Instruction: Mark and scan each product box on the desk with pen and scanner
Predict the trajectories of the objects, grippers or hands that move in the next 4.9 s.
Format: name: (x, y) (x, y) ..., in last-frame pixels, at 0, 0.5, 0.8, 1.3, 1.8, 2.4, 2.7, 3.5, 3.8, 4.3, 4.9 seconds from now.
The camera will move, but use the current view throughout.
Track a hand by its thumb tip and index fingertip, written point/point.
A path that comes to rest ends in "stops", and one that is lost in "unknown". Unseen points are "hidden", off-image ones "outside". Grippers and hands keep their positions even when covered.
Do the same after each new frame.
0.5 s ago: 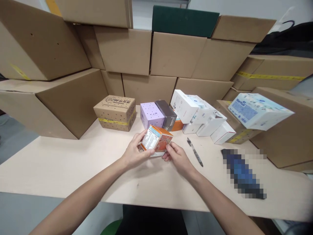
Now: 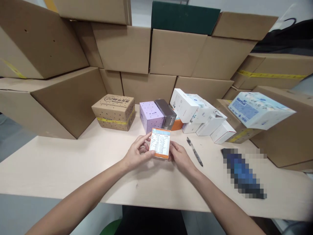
grey and black pen: (195, 151) (195, 151) (194, 151) (202, 146) (188, 159) (187, 160) (188, 158) (184, 144) (183, 147) stops
black handheld scanner: (243, 174) (243, 174) (243, 174) (243, 174) (243, 174) (243, 174) (243, 174) (243, 174) (243, 174) (239, 172) (181, 184)
left hand: (155, 152)/(152, 133) (154, 151)/(152, 132) (154, 148)/(147, 130) (155, 149)/(149, 131) (158, 153)/(151, 133) (158, 152)/(153, 132) (158, 152)/(153, 132) (154, 143)/(151, 133) (153, 141)/(150, 134) (142, 137)/(143, 134) (163, 145)/(176, 144)
right hand: (167, 142)/(162, 142) (171, 142)/(169, 139) (193, 147)/(198, 149) (194, 139)/(194, 140) (171, 147)/(171, 150) (170, 147)/(171, 152) (172, 146)/(172, 150) (184, 144)/(187, 145) (216, 152)/(235, 148) (226, 168)/(250, 170) (174, 170)/(199, 148)

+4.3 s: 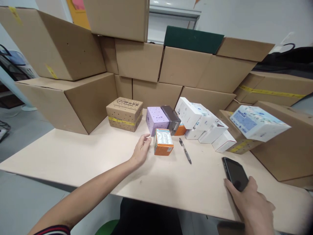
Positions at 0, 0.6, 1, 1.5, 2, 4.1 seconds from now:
small orange and white box: (163, 142) (163, 142) hidden hidden hidden (121, 135)
black handheld scanner: (237, 176) (186, 159) (169, 155) (165, 154) (166, 154) (256, 189)
left hand: (149, 137)/(150, 136) (169, 145)/(180, 145) (159, 141)/(174, 140) (158, 141)/(174, 141) (160, 141)/(175, 140) (128, 148)/(132, 143)
right hand: (226, 174)/(250, 179) (178, 167)/(201, 151) (164, 162)/(185, 147) (162, 161)/(182, 146) (161, 161)/(182, 146) (215, 164)/(221, 152)

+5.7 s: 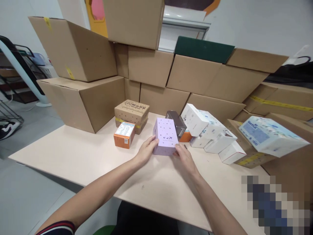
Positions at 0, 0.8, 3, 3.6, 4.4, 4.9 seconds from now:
grey and black pen: (186, 147) hidden hidden hidden (216, 152) (200, 162)
purple tea box: (165, 136) (171, 142) (167, 148) (169, 147) stops
left hand: (158, 139)/(160, 135) (167, 154)/(158, 136) (155, 136)/(153, 130) (158, 142)/(156, 132) (161, 143)/(156, 132) (162, 144)/(157, 133)
right hand: (176, 143)/(170, 139) (175, 151)/(179, 138) (178, 150)/(179, 136) (188, 143)/(178, 142) (207, 147)/(205, 145) (185, 148)/(185, 148)

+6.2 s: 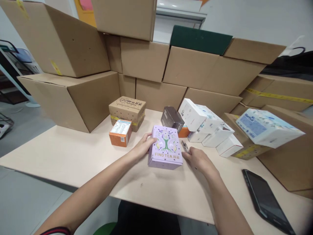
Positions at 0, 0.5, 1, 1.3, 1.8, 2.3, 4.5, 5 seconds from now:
black handheld scanner: (266, 203) (266, 203) (237, 187) (225, 181) (170, 151) (168, 150) (258, 192) (258, 192)
purple tea box: (165, 148) (166, 149) (166, 150) (166, 151) (160, 152) (160, 152) (167, 151) (162, 138)
right hand: (183, 151)/(190, 158) (217, 159)/(229, 160) unknown

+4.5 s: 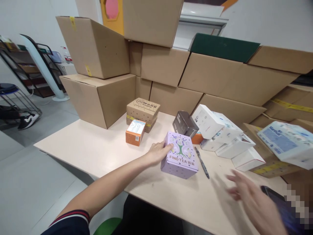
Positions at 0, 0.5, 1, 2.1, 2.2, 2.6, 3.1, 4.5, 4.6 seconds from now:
purple tea box: (179, 155) (176, 141) (165, 133) (158, 123) stops
dark brown snack box: (185, 124) (185, 124) (185, 124) (187, 141) (188, 143) (189, 146) (189, 147) (194, 150) (192, 150)
left hand: (172, 145)/(171, 144) (170, 138)/(164, 125) (163, 132)/(161, 125) (168, 142)/(167, 136) unknown
right hand: (234, 177)/(229, 174) (184, 149)/(179, 144) (173, 138)/(169, 138) (204, 148)/(209, 138) (205, 153)/(206, 142) (190, 163)/(190, 152) (193, 158)/(191, 149) (189, 166)/(206, 148) (192, 166)/(206, 148)

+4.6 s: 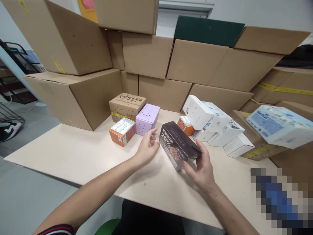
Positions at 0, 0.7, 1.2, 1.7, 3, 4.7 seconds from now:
grey and black pen: (195, 163) (195, 163) (213, 143) (226, 170) (219, 159) (200, 154)
black handheld scanner: (278, 200) (278, 200) (278, 200) (278, 200) (278, 200) (239, 179)
dark brown snack box: (179, 145) (178, 148) (179, 147) (179, 152) (178, 152) (177, 154)
left hand: (160, 143)/(158, 130) (159, 151)/(164, 133) (166, 150)/(164, 134) (169, 144)/(165, 138) (170, 145)/(167, 137) (163, 143)/(165, 138)
right hand: (183, 160)/(196, 140) (209, 142)/(201, 137) (208, 143)/(210, 147) (200, 152)/(203, 148) (200, 143)/(200, 145) (235, 179)/(262, 177)

